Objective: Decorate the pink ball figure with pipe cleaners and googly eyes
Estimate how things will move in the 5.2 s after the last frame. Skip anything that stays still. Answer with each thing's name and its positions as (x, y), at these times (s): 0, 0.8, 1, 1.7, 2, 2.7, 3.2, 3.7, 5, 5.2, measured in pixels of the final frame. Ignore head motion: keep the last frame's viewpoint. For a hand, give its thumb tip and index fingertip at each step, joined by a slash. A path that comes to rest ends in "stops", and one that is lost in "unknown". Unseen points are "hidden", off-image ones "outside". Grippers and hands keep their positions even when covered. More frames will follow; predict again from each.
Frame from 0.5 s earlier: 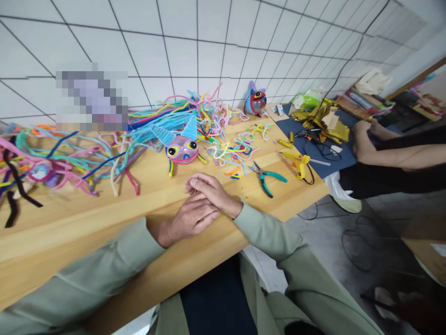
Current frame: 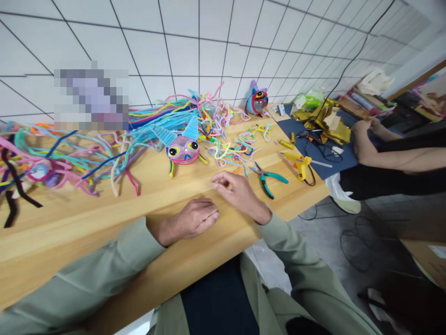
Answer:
short dark blue pipe cleaner: hidden hidden (251, 151) (266, 135) (222, 176) (212, 178) (211, 183) (210, 183) (213, 178) (213, 176)
left hand: (218, 212)/(209, 223) (226, 213)/(217, 220) (226, 213)/(217, 220) (226, 213)/(217, 219) (214, 194)/(213, 199) (207, 186)/(206, 195) (208, 187)/(207, 200) (207, 188)/(207, 198) (206, 184)/(211, 193) (208, 185)/(211, 192)
right hand: (215, 183)/(211, 183) (251, 153)/(250, 156) (254, 151)/(251, 153) (267, 137)/(262, 136) (223, 175)/(222, 176) (213, 179)/(212, 177) (212, 181)/(215, 187) (212, 181)/(214, 186) (221, 173)/(218, 177) (221, 173)/(219, 176)

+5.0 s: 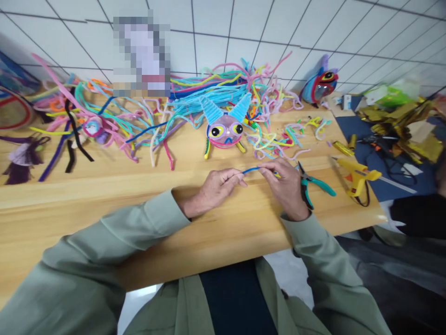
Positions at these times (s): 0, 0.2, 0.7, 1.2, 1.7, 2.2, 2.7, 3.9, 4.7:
short dark blue pipe cleaner: (250, 170) (251, 168) (246, 175) (242, 176) (239, 176) (243, 176) (240, 187) (246, 176) (249, 176)
left hand: (242, 176)/(244, 187) (244, 177)/(244, 186) (243, 177)/(240, 181) (238, 179)/(238, 182) (236, 175)/(236, 179) (241, 176)/(239, 180) (239, 184)/(239, 187) (249, 177)/(244, 176) (246, 178)/(239, 177)
right hand: (260, 168)/(256, 170) (260, 167)/(257, 170) (251, 173)/(249, 176) (246, 177)/(245, 180) (243, 179)/(238, 177) (243, 176)/(243, 175) (247, 179)/(243, 183) (244, 177)/(246, 179) (248, 175)/(252, 176)

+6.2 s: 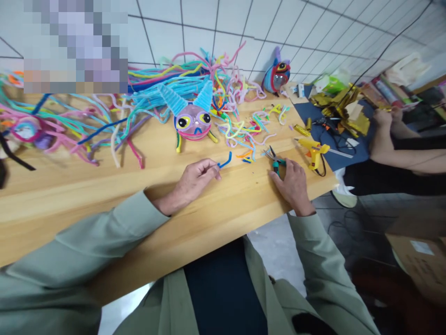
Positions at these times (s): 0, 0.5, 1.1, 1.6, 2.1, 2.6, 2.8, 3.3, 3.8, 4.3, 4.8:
short dark blue pipe cleaner: (224, 165) (220, 157) (220, 161) (219, 162) (219, 163) (220, 162) (221, 162) (223, 163) (222, 163) (218, 160) (218, 158)
teal-handled pliers: (277, 162) (260, 177) (228, 174) (226, 172) (227, 172) (273, 164) (273, 165) (265, 165) stops
left hand: (216, 169)/(218, 177) (210, 164)/(214, 171) (215, 165)/(219, 171) (215, 166)/(220, 172) (215, 167)/(219, 174) (217, 166)/(218, 173) (219, 166)/(217, 172) (224, 168)/(222, 172) (222, 166)/(222, 175) (216, 161)/(217, 157) (214, 162)/(217, 158)
right hand: (271, 171)/(283, 159) (264, 183)/(257, 176) (231, 179)/(226, 176) (230, 176)/(230, 180) (228, 178)/(230, 178) (272, 172)/(272, 164) (271, 172)/(276, 163) (224, 167)/(225, 168) (224, 164)/(224, 166) (216, 160)/(221, 160) (217, 158)/(222, 157)

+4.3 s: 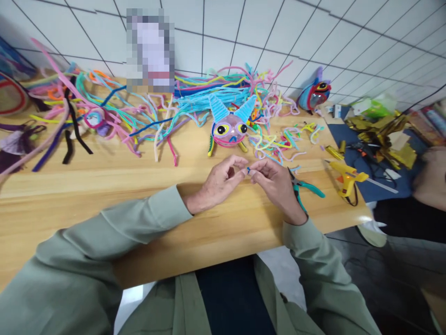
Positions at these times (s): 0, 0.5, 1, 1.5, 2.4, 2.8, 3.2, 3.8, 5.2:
short dark blue pipe cleaner: (248, 170) (249, 169) (248, 169) (249, 168) (249, 170) (241, 128) (228, 127) (226, 125) (237, 143)
left hand: (246, 172)/(246, 167) (242, 171)/(246, 168) (244, 171)/(247, 171) (250, 170)/(249, 172) (245, 172)/(249, 171) (219, 131)/(214, 128) (222, 133)/(223, 124) (219, 136)/(226, 126) (230, 144)/(232, 143)
right hand: (246, 170)/(250, 171) (249, 169)/(252, 168) (247, 169)/(248, 170) (248, 167)/(249, 169) (247, 169)/(251, 172) (241, 130)/(242, 137) (230, 125)/(232, 130) (233, 128)/(230, 128) (236, 140)/(240, 146)

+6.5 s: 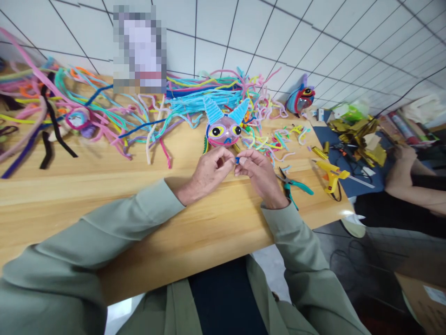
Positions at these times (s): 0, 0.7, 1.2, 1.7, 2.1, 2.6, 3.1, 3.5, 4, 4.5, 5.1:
short dark blue pipe cleaner: (238, 160) (237, 163) (230, 131) (223, 129) (221, 127) (221, 127) hidden hidden hidden hidden hidden
left hand: (232, 160)/(232, 166) (230, 161)/(233, 166) (217, 139)/(215, 128) (216, 138)/(221, 128) (215, 137)/(221, 128) (215, 138)/(221, 130) (217, 137)/(222, 127) (216, 137)/(222, 129) (215, 136)/(221, 129) (220, 136)/(217, 128) (229, 140)/(214, 123)
right hand: (236, 158)/(238, 158) (234, 163)/(237, 162) (232, 132)/(233, 138) (227, 128)/(227, 132) (226, 130)/(222, 130) (228, 131)/(221, 131) (232, 134)/(229, 133) (228, 139)/(223, 134) (226, 139)/(218, 131) (232, 137)/(228, 131) (232, 129)/(228, 127)

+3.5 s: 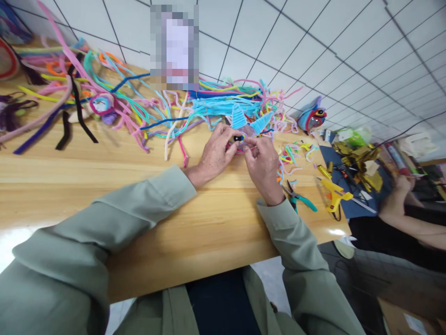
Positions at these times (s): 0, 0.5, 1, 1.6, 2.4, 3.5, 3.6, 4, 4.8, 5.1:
pink ball figure with blue ears: (240, 140) (240, 139) (241, 139) (242, 138) (245, 143) (245, 144) (246, 142) (248, 144) (246, 144) (248, 157)
left hand: (234, 142)/(242, 136) (233, 142)/(240, 136) (238, 142)/(237, 134) (246, 147)/(234, 129) (245, 148)/(241, 129) (246, 150)/(239, 130) (250, 153)/(240, 128) (240, 135)/(236, 130) (249, 155)/(241, 129) (250, 170)/(250, 142)
right hand: (246, 147)/(242, 141) (244, 146)/(237, 137) (251, 145)/(248, 139) (253, 138)/(249, 135) (244, 137)/(252, 125) (248, 133)/(255, 118) (259, 133)/(265, 120) (254, 154)/(259, 143) (250, 156)/(256, 141) (259, 162)/(257, 160)

